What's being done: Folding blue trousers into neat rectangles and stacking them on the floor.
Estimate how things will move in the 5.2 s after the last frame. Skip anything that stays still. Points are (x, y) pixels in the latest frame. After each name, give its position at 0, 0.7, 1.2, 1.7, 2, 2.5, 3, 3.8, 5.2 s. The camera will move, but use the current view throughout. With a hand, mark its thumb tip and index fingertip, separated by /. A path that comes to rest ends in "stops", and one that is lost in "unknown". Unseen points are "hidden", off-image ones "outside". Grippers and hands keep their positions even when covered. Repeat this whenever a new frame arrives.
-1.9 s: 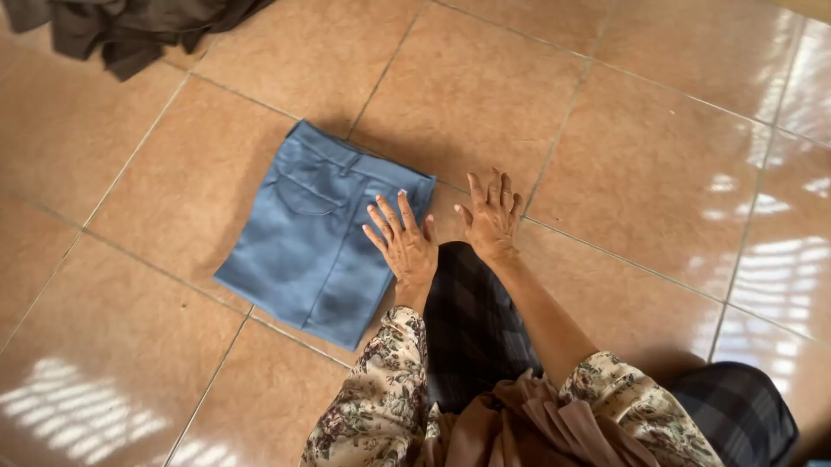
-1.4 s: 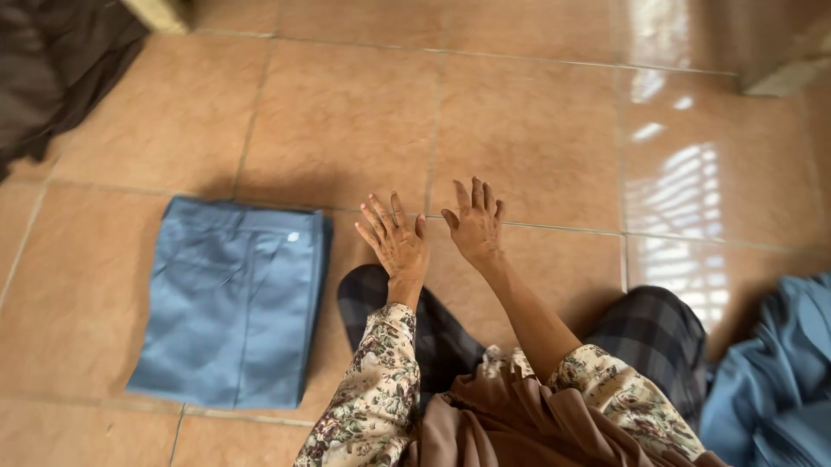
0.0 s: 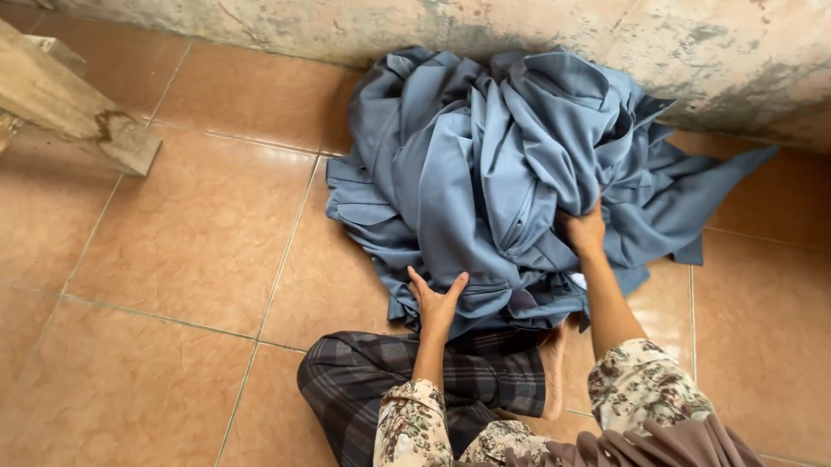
heap of blue trousers: (506, 182) (410, 195) stops
blue trousers: hidden hidden hidden (471, 183) (448, 211) (427, 246) (430, 226) (371, 268) (336, 315)
left hand: (470, 277)/(409, 269) (326, 278)/(308, 271) (368, 227)/(345, 210) (426, 210)/(425, 202) (354, 305)/(354, 287) (442, 359)/(444, 338) (417, 326)/(411, 301) (268, 291)/(248, 302) outside
right hand: (548, 204)/(605, 177) (395, 252)/(405, 230) (527, 212)/(520, 203) (551, 181)/(564, 183) (574, 126)/(574, 121) (438, 190)/(439, 161) (459, 178)/(471, 165) (325, 191)/(331, 179) (288, 386)/(287, 391)

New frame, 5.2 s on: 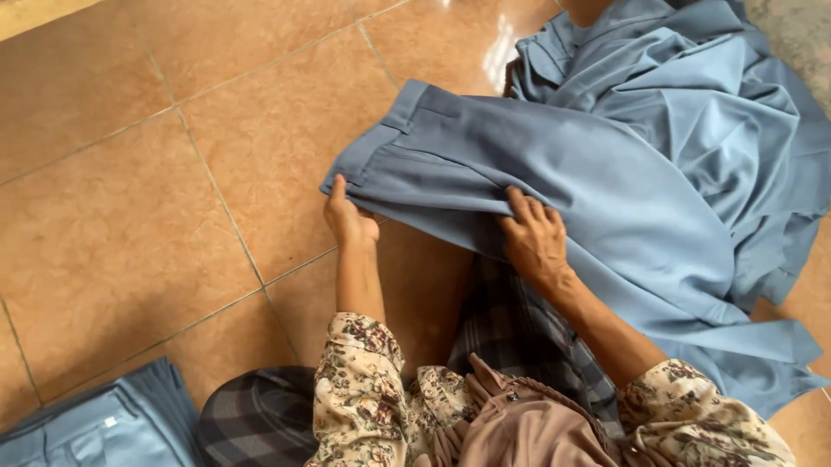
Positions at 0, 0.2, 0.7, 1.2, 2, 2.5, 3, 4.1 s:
blue trousers: (591, 201) (565, 215) (513, 227) (509, 225) (407, 236) (391, 243) (371, 245) (258, 266)
left hand: (334, 175)/(339, 178) (289, 194)/(302, 196) (253, 223)/(264, 227) (253, 221)/(262, 227) (102, 317)/(119, 324) (251, 286)/(306, 277) (170, 286)/(197, 291) (281, 278)/(304, 280)
right hand: (509, 215)/(502, 218) (481, 230)/(467, 228) (439, 277)/(409, 273) (451, 246)/(432, 241) (340, 265)/(336, 260) (291, 279)/(286, 276) (375, 290)/(375, 288) (364, 278)/(361, 277)

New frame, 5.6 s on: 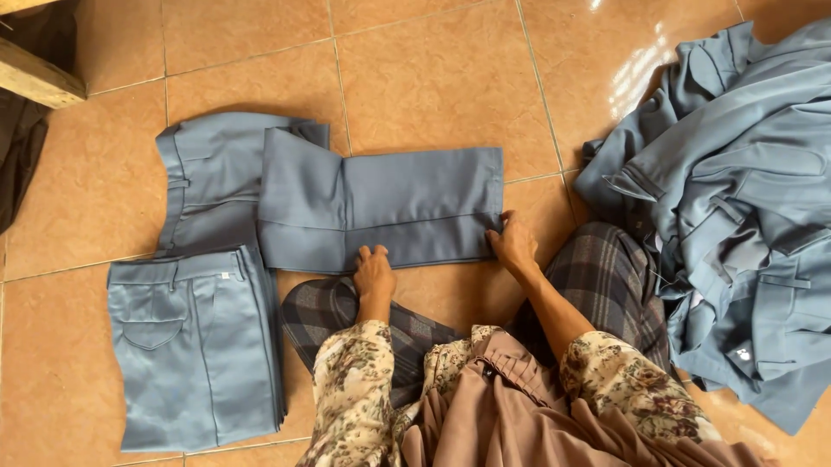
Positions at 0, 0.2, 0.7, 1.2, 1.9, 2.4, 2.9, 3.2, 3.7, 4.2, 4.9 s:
blue trousers: (331, 195) (331, 196) (345, 193) (345, 196) (348, 202) (344, 200) (347, 201) (353, 200) (410, 205) (364, 199) (354, 202)
left hand: (386, 269)/(384, 254) (388, 270)/(387, 252) (398, 256)/(392, 247) (394, 220)/(430, 234) (361, 251)/(355, 263) (352, 249)/(347, 258) (349, 247)/(314, 261) (374, 239)/(349, 223) (482, 268)/(476, 233) (505, 299)/(503, 286) (367, 257)/(349, 230)
right hand: (489, 233)/(504, 218) (488, 237)/(497, 229) (526, 215)/(540, 201) (522, 174)/(519, 166) (524, 215)/(538, 209) (528, 217)/(542, 211) (516, 218)/(543, 216) (515, 204)/(529, 194) (669, 173)/(661, 161) (390, 178)/(408, 141) (487, 235)/(506, 216)

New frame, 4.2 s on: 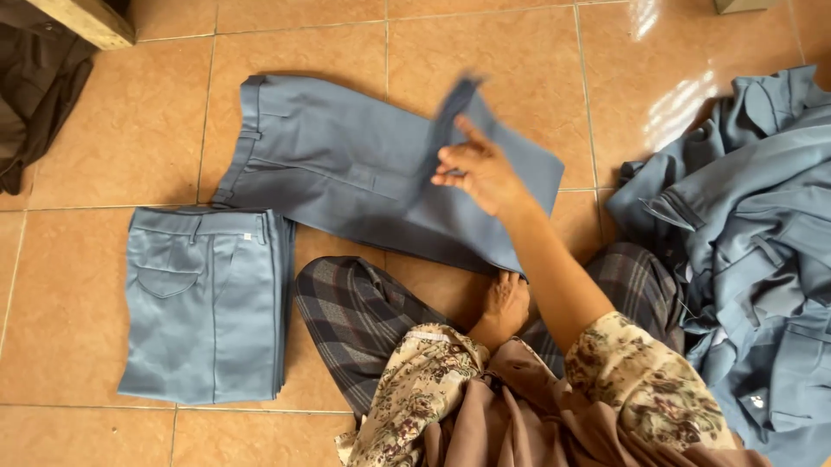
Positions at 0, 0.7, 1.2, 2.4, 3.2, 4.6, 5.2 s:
blue trousers: (403, 175) (389, 179) (494, 196) (458, 187) (457, 190) (457, 209) (372, 221)
left hand: (519, 301)/(519, 289) (390, 235)/(377, 206) (479, 291)/(490, 241) (398, 198)/(384, 198) (384, 212)/(371, 216) (451, 250)/(431, 243) (298, 275)/(281, 252)
right hand: (440, 155)/(460, 123) (514, 235)/(536, 220) (628, 191)/(626, 182) (466, 266)/(473, 233) (459, 285)/(479, 235) (512, 225)/(511, 227) (436, 131)/(437, 113)

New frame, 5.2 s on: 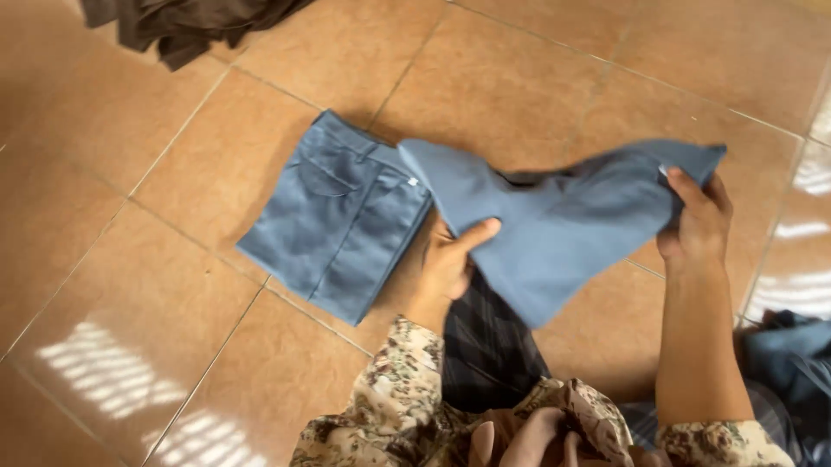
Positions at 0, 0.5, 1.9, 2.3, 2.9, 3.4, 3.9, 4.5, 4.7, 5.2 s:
blue trousers: (552, 221) (274, 217) (586, 226) stops
left hand: (491, 231)/(481, 202) (301, 277)/(269, 284) (395, 208)/(364, 189) (499, 182)/(478, 155) (672, 258)/(660, 229) (829, 450)/outside (799, 453)/outside (760, 360)/(763, 325) (717, 377)/(766, 354) (757, 380)/(771, 384)
right hand: (677, 175)/(683, 160) (407, 185)/(437, 166) (426, 202)/(432, 168) (523, 197)/(543, 167) (697, 274)/(733, 260) outside outside outside outside outside

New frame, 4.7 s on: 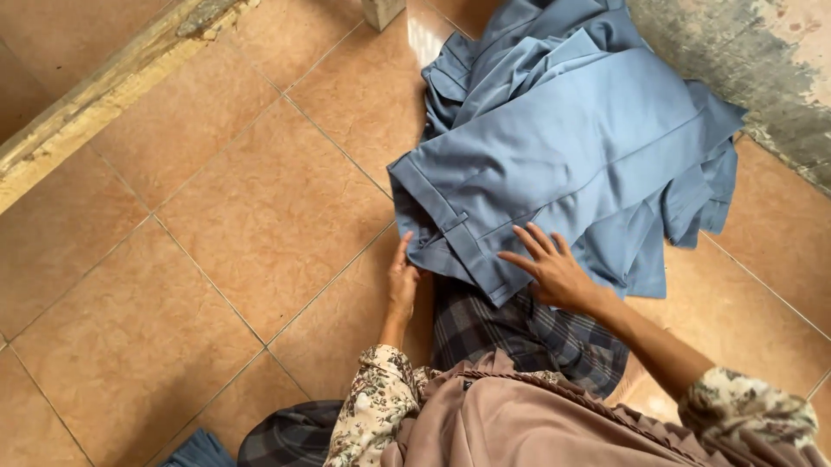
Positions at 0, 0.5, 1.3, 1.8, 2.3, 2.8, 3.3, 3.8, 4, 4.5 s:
blue trousers: (552, 162) (545, 155) (488, 221) (466, 239) (379, 281) (377, 293) (300, 310) (273, 329) stops
left hand: (415, 275)/(404, 232) (419, 251)/(424, 243) (311, 301)/(317, 295) (308, 306)/(284, 328) (193, 398)/(165, 422) (325, 324)/(348, 340) (185, 394)/(214, 389) (291, 343)/(271, 336) (345, 347)/(320, 334) (315, 345)/(291, 337)
right hand: (537, 281)/(504, 252) (521, 217)/(516, 214) (359, 303)/(357, 300) (368, 323)/(348, 316) (390, 334)/(358, 326) (355, 343)/(346, 331) (370, 340)/(356, 334) (370, 307)/(360, 299) (391, 297)/(378, 289) (416, 277)/(426, 231)

